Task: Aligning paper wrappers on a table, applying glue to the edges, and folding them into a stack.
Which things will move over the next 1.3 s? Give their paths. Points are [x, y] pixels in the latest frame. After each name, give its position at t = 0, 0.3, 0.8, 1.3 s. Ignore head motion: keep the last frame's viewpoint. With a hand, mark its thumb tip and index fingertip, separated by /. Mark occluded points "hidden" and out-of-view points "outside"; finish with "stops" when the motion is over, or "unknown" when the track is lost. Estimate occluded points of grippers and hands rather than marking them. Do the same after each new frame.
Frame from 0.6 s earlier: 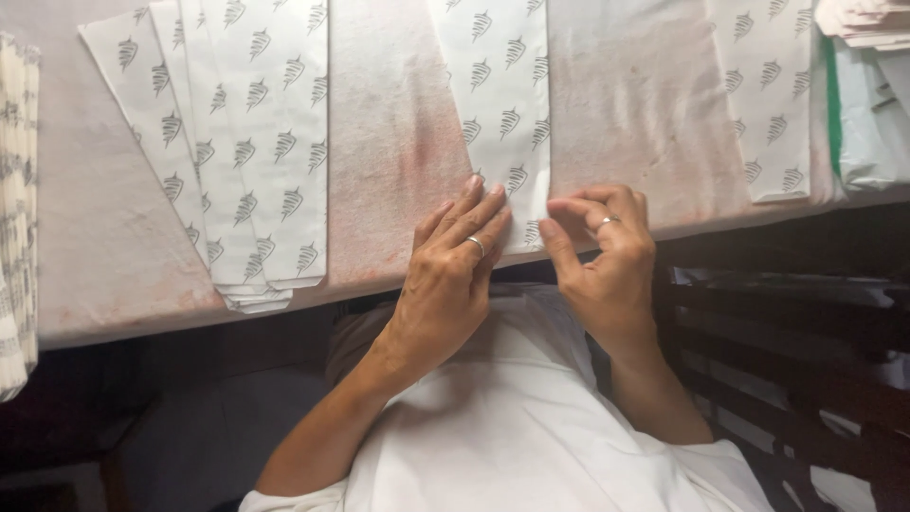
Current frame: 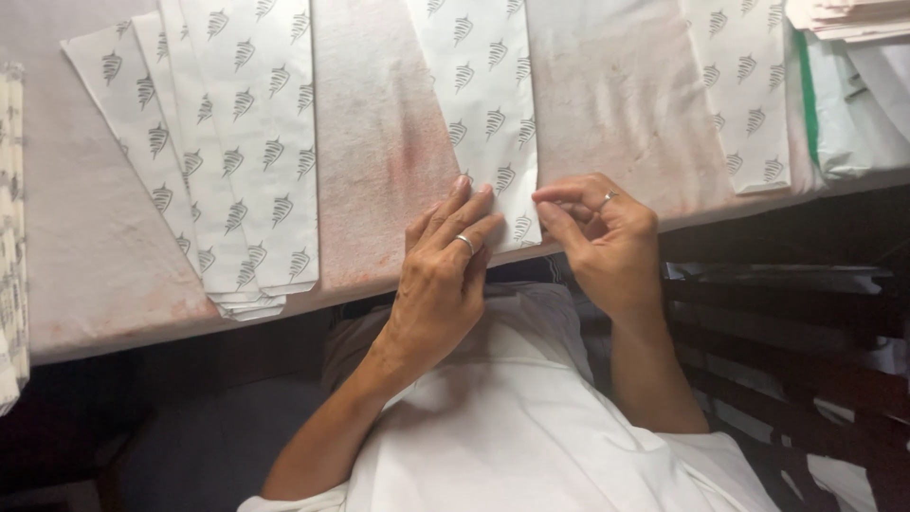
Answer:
left hand: [485, 250]/[500, 219] [507, 255]/[510, 232] [511, 250]/[504, 246] [510, 249]/[504, 248]
right hand: [539, 205]/[538, 196] [526, 256]/[528, 227] [524, 243]/[532, 237] [521, 241]/[531, 242]

